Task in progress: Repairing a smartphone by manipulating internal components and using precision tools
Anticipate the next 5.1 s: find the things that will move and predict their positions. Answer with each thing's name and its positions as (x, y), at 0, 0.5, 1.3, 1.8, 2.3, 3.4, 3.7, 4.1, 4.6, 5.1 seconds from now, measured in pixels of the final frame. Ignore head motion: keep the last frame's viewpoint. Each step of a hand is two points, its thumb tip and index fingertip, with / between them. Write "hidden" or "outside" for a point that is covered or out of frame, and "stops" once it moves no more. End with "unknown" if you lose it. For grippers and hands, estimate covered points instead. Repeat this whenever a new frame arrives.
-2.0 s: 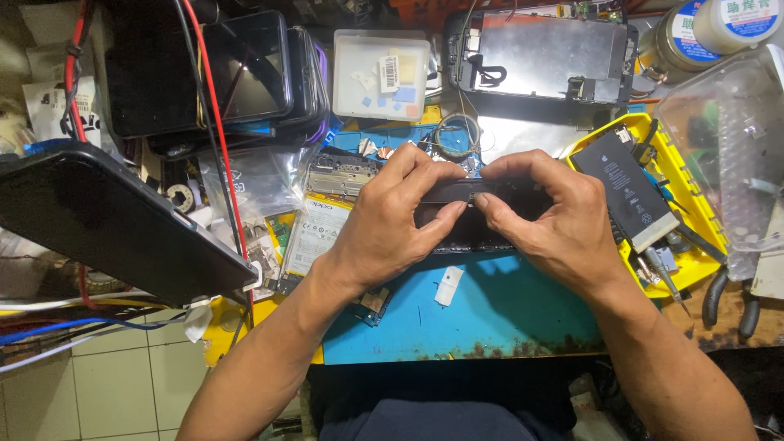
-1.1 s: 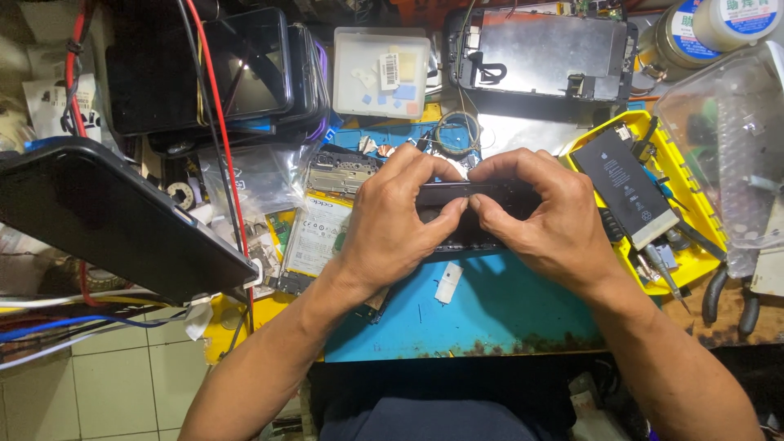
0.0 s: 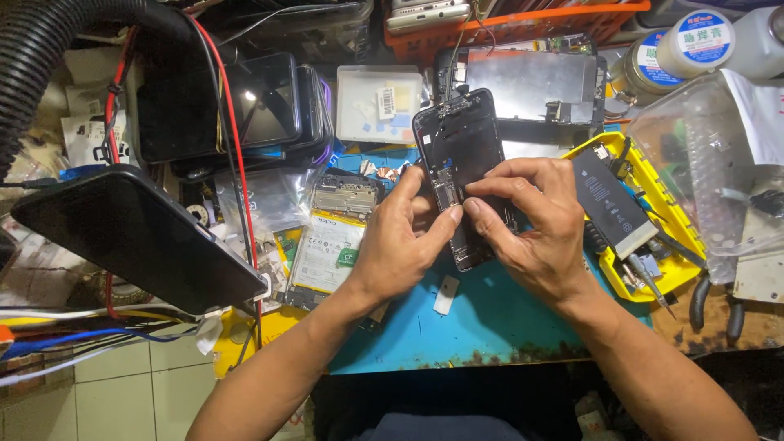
opened black smartphone chassis: (466, 179) (467, 182) (485, 192) (467, 246) (460, 249) (460, 252) (460, 252) (463, 252) (464, 281) (478, 279)
left hand: (459, 210)/(449, 191) (459, 210)/(466, 183) (458, 216)/(431, 226) (454, 236)/(459, 229) (449, 241)/(454, 233) (458, 239)/(457, 229) (456, 238)/(455, 228) (449, 237)/(457, 223) (454, 246)/(460, 226) (448, 317)/(474, 232)
right hand: (471, 200)/(474, 189) (479, 198)/(479, 187) (475, 211)/(534, 118) (466, 234)/(469, 218) (467, 240)/(472, 227) (464, 240)/(472, 225) (464, 240)/(473, 224) (481, 258)/(482, 179) (485, 336)/(501, 246) (504, 348)/(544, 269)

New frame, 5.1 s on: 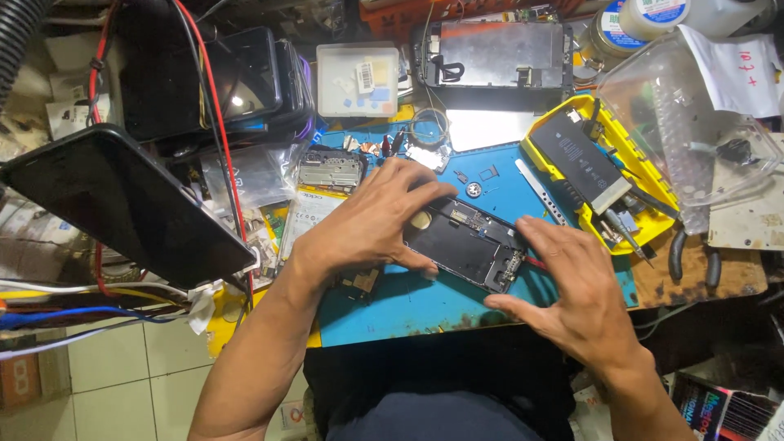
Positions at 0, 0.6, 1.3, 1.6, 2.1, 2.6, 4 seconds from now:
opened black smartphone chassis: (461, 240) (488, 239) (487, 243) (476, 244) (447, 241) (422, 235) (424, 232)
black phone battery: (579, 160) (579, 160) (579, 160) (576, 158) (512, 210) (446, 260) (437, 241)
red precision screwdriver: (538, 263) (565, 255) (554, 263) stops
left hand: (434, 279)/(454, 194) (436, 280)/(460, 197) (436, 279)/(459, 189) (437, 267)/(450, 182) (414, 182)/(424, 166) (418, 189)/(419, 181) (425, 212)/(421, 181)
right hand: (489, 304)/(522, 223) (559, 260)/(562, 243) (575, 192)/(598, 156) (557, 182)/(584, 135) (532, 216)/(525, 193) (450, 290)/(446, 239) (441, 271)/(443, 236)

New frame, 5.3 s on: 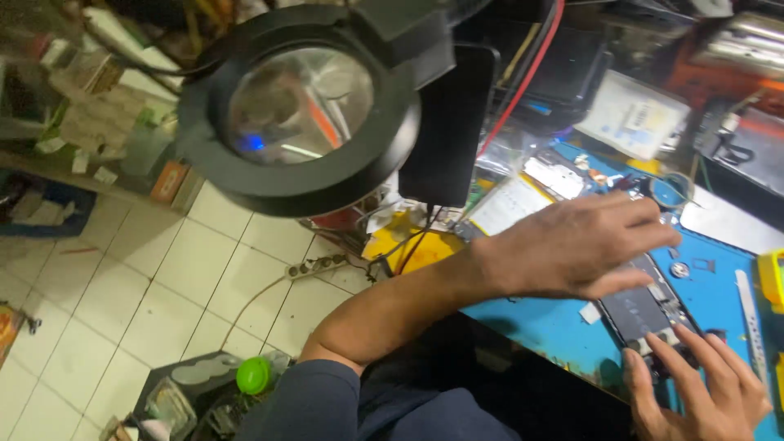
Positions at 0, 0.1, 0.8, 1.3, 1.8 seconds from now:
opened black smartphone chassis: (644, 309) (647, 322) (545, 343) stops
white charging cable: hidden hidden (334, 225) (296, 229) (312, 273)
left hand: (648, 287)/(674, 245) (638, 321)/(662, 283) (361, 217)/(351, 205) (309, 224)/(324, 236) (312, 238)/(341, 225)
right hand: (630, 352)/(655, 337) (653, 369)/(675, 348) (532, 357)/(532, 341) (395, 337)/(387, 306) (334, 304)/(334, 293)

